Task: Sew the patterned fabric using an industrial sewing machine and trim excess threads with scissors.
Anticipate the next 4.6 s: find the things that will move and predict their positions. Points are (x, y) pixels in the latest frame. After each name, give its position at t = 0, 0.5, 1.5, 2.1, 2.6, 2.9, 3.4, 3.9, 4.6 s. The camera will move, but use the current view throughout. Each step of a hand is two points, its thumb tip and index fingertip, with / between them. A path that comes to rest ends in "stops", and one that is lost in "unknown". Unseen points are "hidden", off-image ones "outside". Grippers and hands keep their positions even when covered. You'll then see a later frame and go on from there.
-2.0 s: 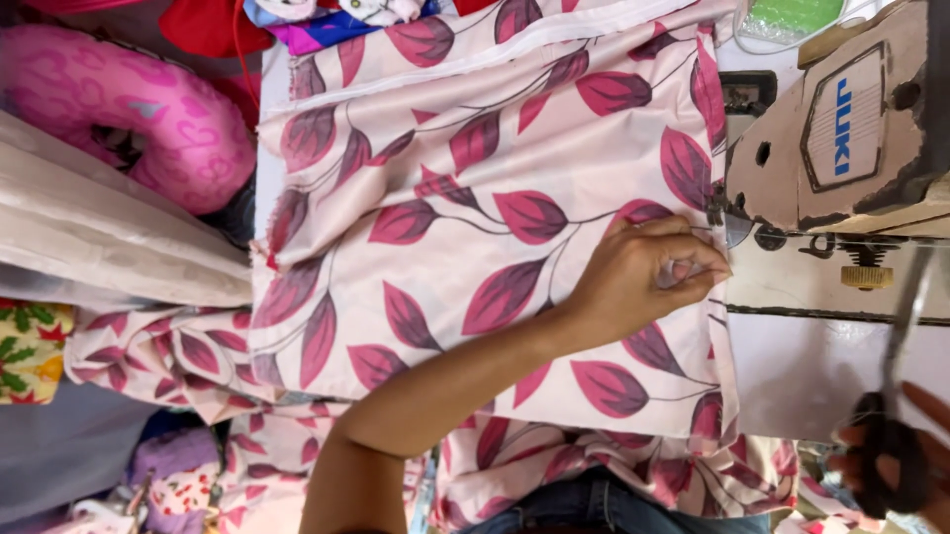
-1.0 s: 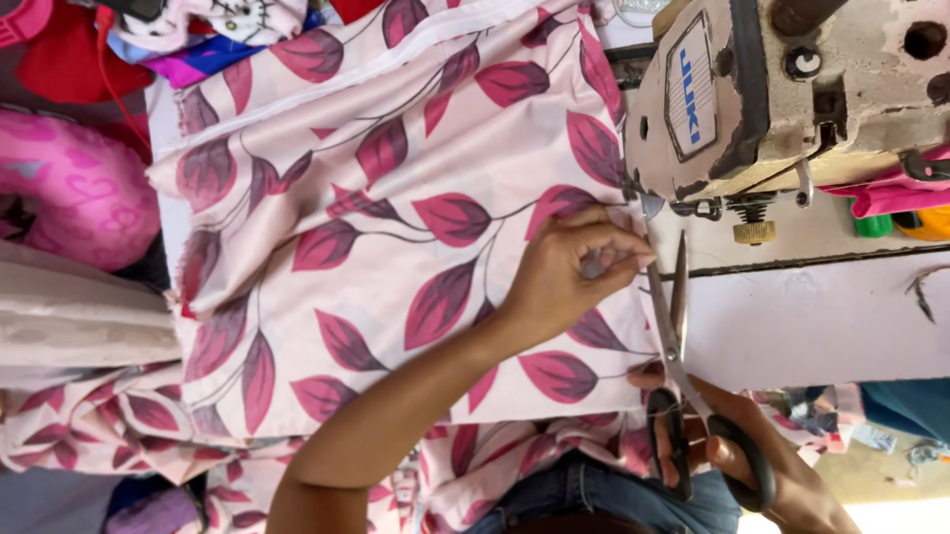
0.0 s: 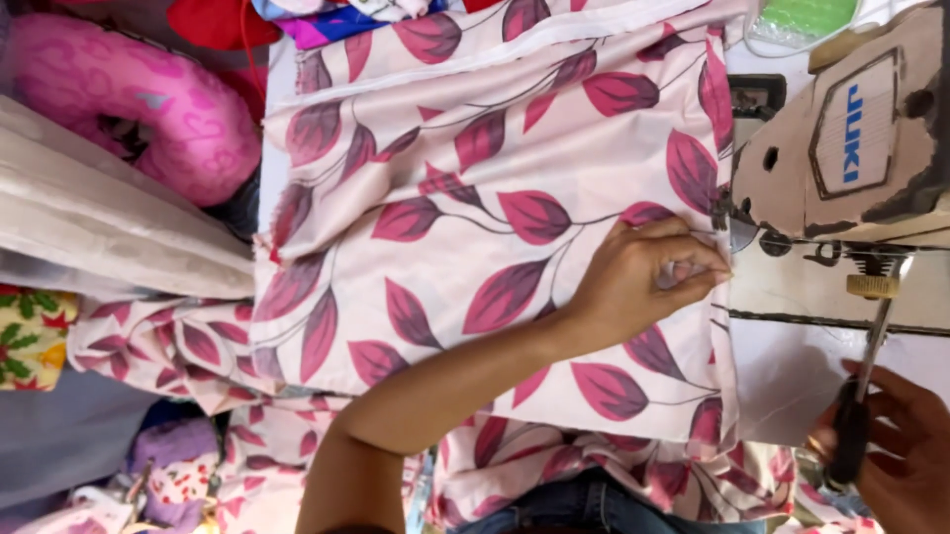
black-handled scissors: (862, 383) (789, 401) (785, 402) (927, 348) (867, 307) stops
left hand: (726, 279)/(728, 267) (743, 287)/(747, 282) (752, 297)/(747, 297) (711, 214)/(710, 220) (709, 201)/(716, 217) (704, 204)/(715, 222) (706, 202)/(714, 221) (715, 204)/(722, 220) (720, 210)/(723, 225)
right hand: (809, 439)/(845, 366) (832, 483)/(714, 405) (751, 461)/(743, 393) (932, 414)/outside (848, 376)/(850, 358) (842, 373)/(845, 355) (838, 364)/(836, 349) (817, 334)/(812, 319) (797, 265)/(793, 234)

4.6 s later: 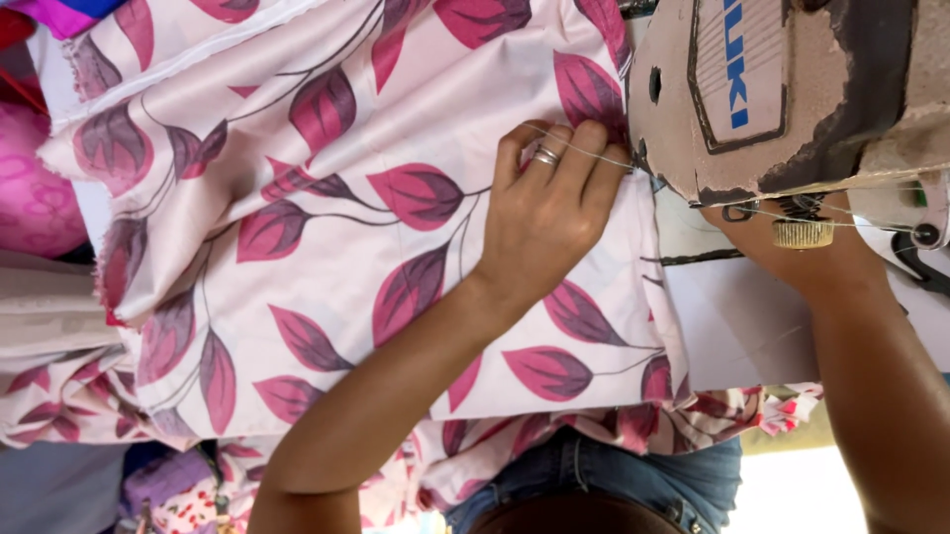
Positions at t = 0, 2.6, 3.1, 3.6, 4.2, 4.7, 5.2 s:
pink leaf-patterned fabric with white zipper: (374, 206) (374, 206) (374, 206) (374, 206) (391, 161) (399, 170) (398, 173)
left hand: (600, 143)/(610, 159) (639, 208)/(637, 211) (642, 214)/(634, 214) (634, 208)/(646, 200) (650, 181)/(676, 171) (666, 174)/(654, 170) (658, 177)/(665, 174)

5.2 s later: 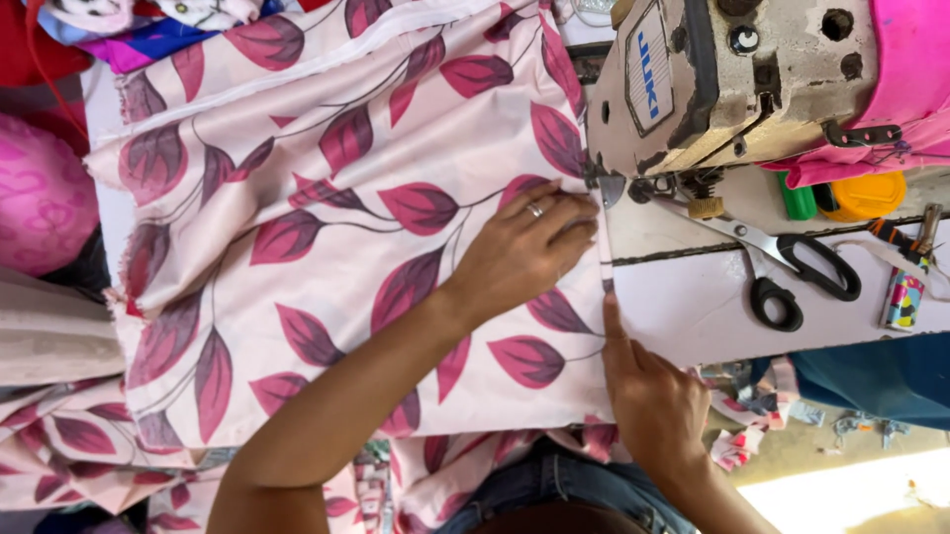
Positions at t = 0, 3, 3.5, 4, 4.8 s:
pink leaf-patterned fabric with white zipper: (377, 217) (248, 239) (241, 232) (249, 242) (272, 252)
left hand: (588, 230)/(593, 227) (531, 196)/(482, 117) (510, 232)/(480, 153) (500, 192)/(492, 191) (462, 170)/(452, 178)

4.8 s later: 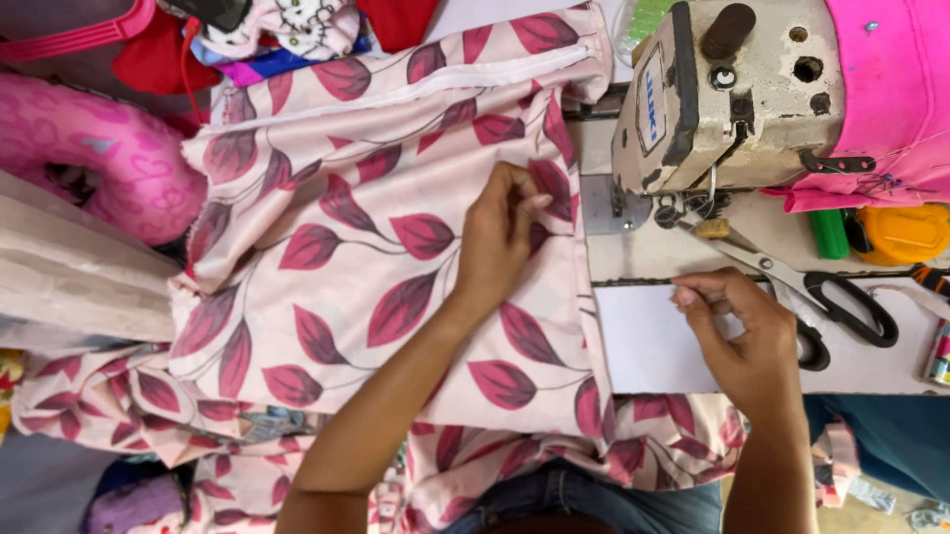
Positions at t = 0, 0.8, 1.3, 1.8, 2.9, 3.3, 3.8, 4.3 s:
black-handled scissors: (784, 276) (784, 276) (784, 276) (768, 323) (808, 292) (771, 283) stops
left hand: (541, 195)/(531, 201) (576, 233)/(572, 224) (571, 219)/(567, 200) (581, 219)/(577, 194) (563, 209)/(573, 202) (567, 223)/(582, 216) (620, 294)/(644, 266) (592, 257)/(597, 265)
right hand: (687, 296)/(681, 287) (724, 274)/(745, 255) (752, 251)/(767, 258) (638, 287)/(665, 269) (690, 260)/(740, 237) (646, 203)/(666, 225) (632, 313)/(630, 310) (697, 264)/(706, 246)

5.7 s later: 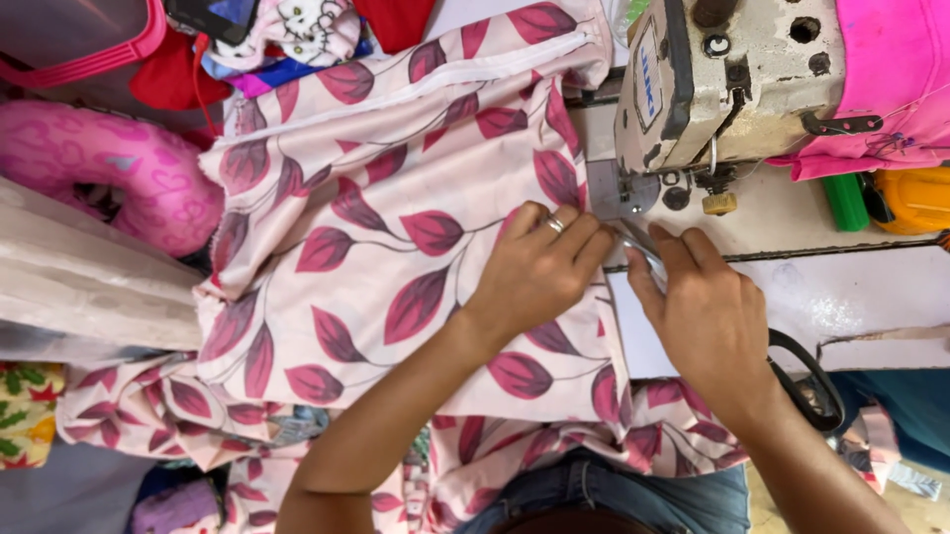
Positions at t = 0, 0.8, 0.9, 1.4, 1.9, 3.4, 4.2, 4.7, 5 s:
black-handled scissors: (735, 329) (840, 281) (834, 271) (744, 224) stops
left hand: (600, 228)/(593, 248) (504, 191)/(519, 176) (529, 198)/(558, 190) (612, 203)/(611, 208) (604, 198)/(603, 210) (606, 196)/(604, 209) (604, 192)/(603, 212) (594, 195)/(602, 214) (595, 194)/(604, 213)
right hand: (631, 257)/(653, 230) (727, 199)/(742, 186) (721, 205)/(744, 192) (693, 234)/(685, 223) (691, 241)/(687, 232) (690, 249)/(687, 236) (687, 249)/(686, 231) (690, 227)/(671, 196) (685, 221)/(670, 191)

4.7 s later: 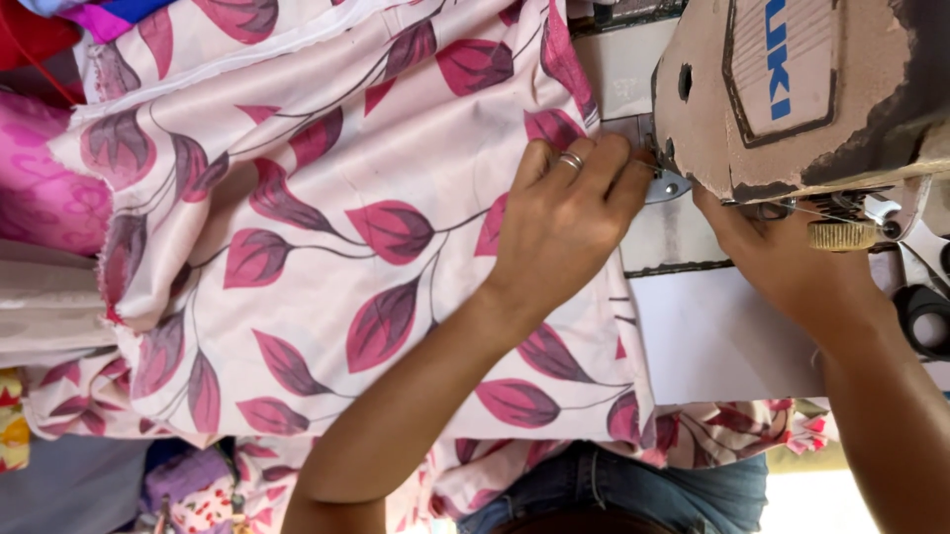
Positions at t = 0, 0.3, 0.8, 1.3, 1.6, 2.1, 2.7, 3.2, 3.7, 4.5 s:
pink leaf-patterned fabric with white zipper: (358, 237) (358, 237) (358, 237) (358, 237) (358, 237) (358, 237) (352, 220) (376, 200) (388, 181) (390, 185)
left hand: (615, 152)/(626, 178) (617, 152)/(628, 178) (631, 154)/(630, 183) (642, 154)/(629, 178) (649, 161)/(636, 164) (624, 165)/(626, 178) (553, 129)/(567, 105) (582, 126)/(611, 109) (580, 102)/(629, 52) (609, 103)/(619, 84)
right hand: (735, 177)/(712, 137) (729, 171)/(712, 130) (728, 197)/(702, 159) (726, 204)/(689, 178) (724, 161)/(713, 148) (624, 281)/(621, 273) (597, 286)/(612, 258) (643, 286)/(640, 251) (664, 254)/(658, 216) (661, 257)/(656, 212)

